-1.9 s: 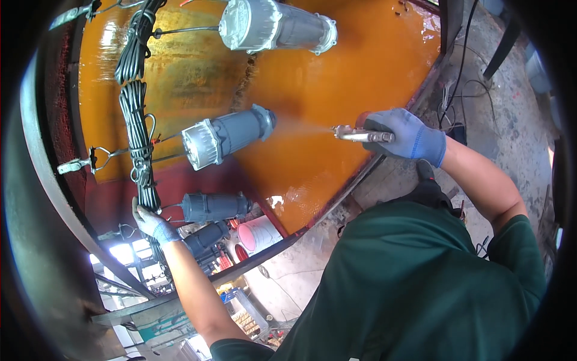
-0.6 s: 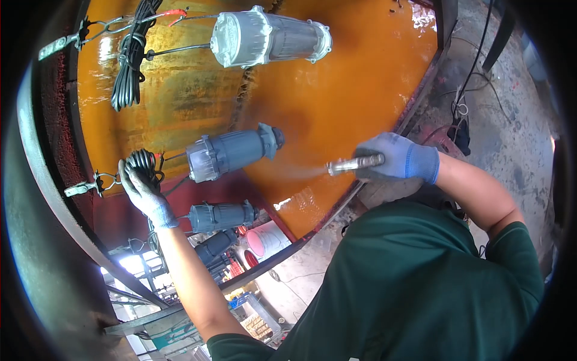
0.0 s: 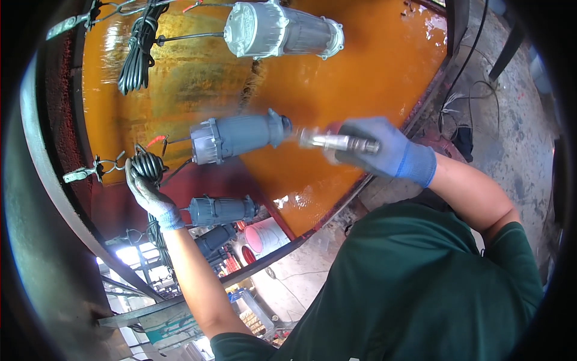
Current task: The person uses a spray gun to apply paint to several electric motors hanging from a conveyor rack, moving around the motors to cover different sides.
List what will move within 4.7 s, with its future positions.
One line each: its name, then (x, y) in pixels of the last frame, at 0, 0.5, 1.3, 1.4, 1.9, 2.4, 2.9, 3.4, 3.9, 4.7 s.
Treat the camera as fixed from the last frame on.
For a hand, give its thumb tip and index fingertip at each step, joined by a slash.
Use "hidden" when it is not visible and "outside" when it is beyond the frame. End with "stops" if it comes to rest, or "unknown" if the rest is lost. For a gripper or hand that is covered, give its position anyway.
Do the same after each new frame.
metal paint spray gun: (335, 142) (343, 175) (356, 124) (348, 164) (316, 154) (312, 174) (284, 152) (254, 149) (224, 136) (210, 131)
blue-grey electric motor with coiled cable: (238, 137) (239, 141) (236, 138) (229, 142) (181, 197) (178, 210) (151, 240) (156, 248) (175, 219) (157, 231)
left hand: (133, 178)/(127, 161) (130, 213)/(133, 190) (138, 205)/(128, 208) (132, 203)/(122, 206) (139, 121)/(126, 112) (140, 144)/(138, 129) (146, 194)/(144, 178) (154, 209)/(150, 198) (158, 202)/(144, 207) (152, 196)/(136, 184)
right hand: (341, 161)/(342, 151) (353, 184)/(349, 171) (360, 148)/(365, 142) (357, 173)/(357, 160) (330, 176)/(325, 159) (323, 181)/(323, 167) (301, 174)/(298, 158) (274, 179)/(276, 164) (245, 169)/(240, 140) (215, 141)/(220, 125)

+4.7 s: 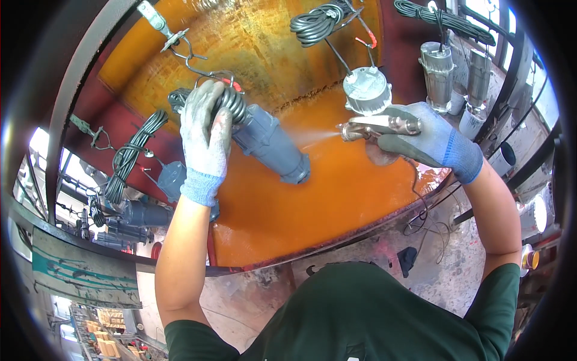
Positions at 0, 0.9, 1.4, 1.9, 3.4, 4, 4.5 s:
metal paint spray gun: (375, 127) (376, 93) (380, 109) (368, 86) (363, 145) (343, 145) (373, 130)
blue-grey electric motor with coiled cable: (269, 144) (268, 139) (262, 142) (262, 142) (254, 150) (252, 147) (239, 164)
left hand: (224, 115)/(218, 89) (166, 132)/(161, 123) (180, 158)/(175, 151) (272, 289)/(275, 290) (166, 138)/(161, 129) (170, 138)/(166, 128) (186, 151)/(182, 129)
right hand: (382, 136)/(378, 130) (387, 116)/(379, 105) (389, 120)/(389, 111) (376, 110)/(381, 106) (371, 163)/(375, 149) (351, 165)/(355, 161) (371, 156)/(374, 151)

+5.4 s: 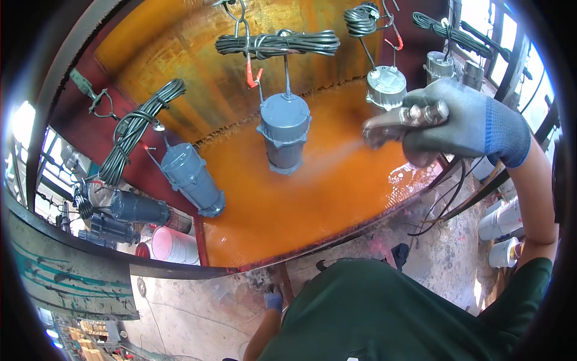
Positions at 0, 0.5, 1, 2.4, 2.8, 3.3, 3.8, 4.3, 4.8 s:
metal paint spray gun: (398, 122) (431, 140) (434, 158) (376, 95) (383, 160) (376, 207) (363, 224) (406, 242) (408, 201)
left hand: (276, 284)/(276, 284) (255, 235)/(248, 225) (172, 80)/(171, 77) (266, 231)/(266, 226) (270, 301)/(272, 302) (271, 280)/(262, 274) (286, 101)/(289, 71) (313, 66)/(321, 52) (299, 44)/(301, 38)
right hand: (409, 136)/(405, 125) (432, 156)/(426, 151) (437, 171)/(432, 174) (376, 118)/(361, 108) (389, 172)/(375, 153) (375, 214)/(375, 209) (368, 233)/(367, 223) (401, 247)/(400, 245) (413, 210)/(410, 203)

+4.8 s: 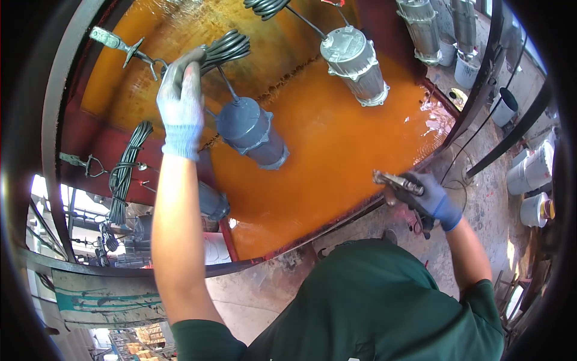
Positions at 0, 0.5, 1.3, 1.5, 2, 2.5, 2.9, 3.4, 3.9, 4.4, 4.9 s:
metal paint spray gun: (395, 183) (402, 144) (385, 176) (386, 152) (388, 182) (434, 191) (457, 176) (454, 144) (442, 147) (436, 145) (441, 130)
left hand: (197, 67)/(203, 56) (286, 260)/(287, 259) (314, 274)/(316, 274) (323, 281)/(323, 282) (327, 298)/(328, 298) (330, 235)/(326, 224) (329, 77)/(326, 56) (275, 16)/outside outside outside (249, 12)/(248, 2)
right hand: (400, 194)/(399, 185) (417, 154)/(421, 140) (392, 185)/(390, 177) (386, 165)/(384, 161) (391, 183)/(390, 178) (427, 195)/(429, 188) (451, 183)/(452, 179) (451, 154)/(452, 153) (444, 155)/(445, 154) (440, 147)/(439, 149) (440, 140)/(440, 143)

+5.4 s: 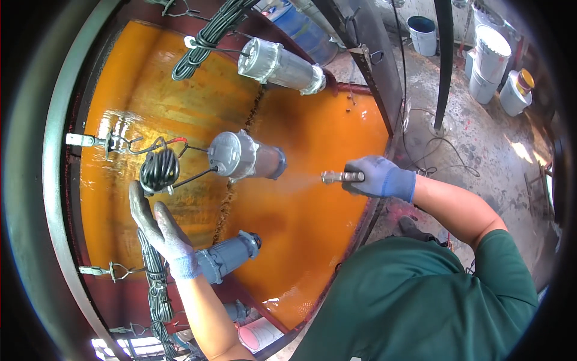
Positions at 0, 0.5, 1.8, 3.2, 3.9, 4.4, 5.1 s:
metal paint spray gun: (341, 177) (349, 153) (352, 151) (354, 202) (359, 190) (355, 198) (373, 172)
silver-grey electric motor with coiled cable: (246, 157) (253, 169) (251, 160) (266, 160) (273, 156) (264, 157) (278, 153)
left hand: (156, 204)/(134, 185) (151, 221)/(144, 212) (145, 198)/(142, 187) (151, 201)/(144, 191) (149, 203)/(143, 193) (140, 217)/(135, 208) (138, 197)/(123, 191)
right hand: (347, 181)/(354, 174) (354, 170)/(359, 164) (352, 167)/(351, 166) (358, 209)/(359, 203) (360, 203)/(362, 200) (359, 205)/(361, 202) (373, 187)/(374, 182)

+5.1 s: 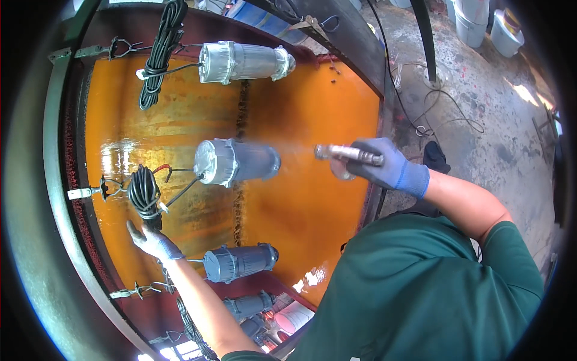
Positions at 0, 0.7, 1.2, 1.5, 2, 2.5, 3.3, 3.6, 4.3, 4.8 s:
metal paint spray gun: (346, 154) (346, 167) (345, 169) (348, 167) (348, 193) (355, 163) (331, 193) (340, 198) (346, 186) (345, 162)
silver-grey electric motor with coiled cable: (236, 162) (241, 164) (243, 160) (243, 161) (247, 163) (244, 166) (239, 176) stops
left hand: (143, 223)/(130, 220) (137, 218)/(134, 207) (140, 231)/(139, 215) (139, 231)/(147, 216) (142, 232)/(140, 226) (142, 233)/(141, 227) (163, 237)/(163, 235) (273, 244)/(278, 243) (332, 267)/(331, 263) (158, 214)/(133, 212)
right hand: (349, 171)/(350, 164) (350, 184)/(353, 179) (350, 182)/(353, 178) (355, 182)/(357, 174) (357, 196)/(355, 181) (358, 181)/(361, 171) (344, 197)/(342, 184) (351, 201)/(351, 187) (356, 190)/(354, 178) (350, 180)/(355, 171)

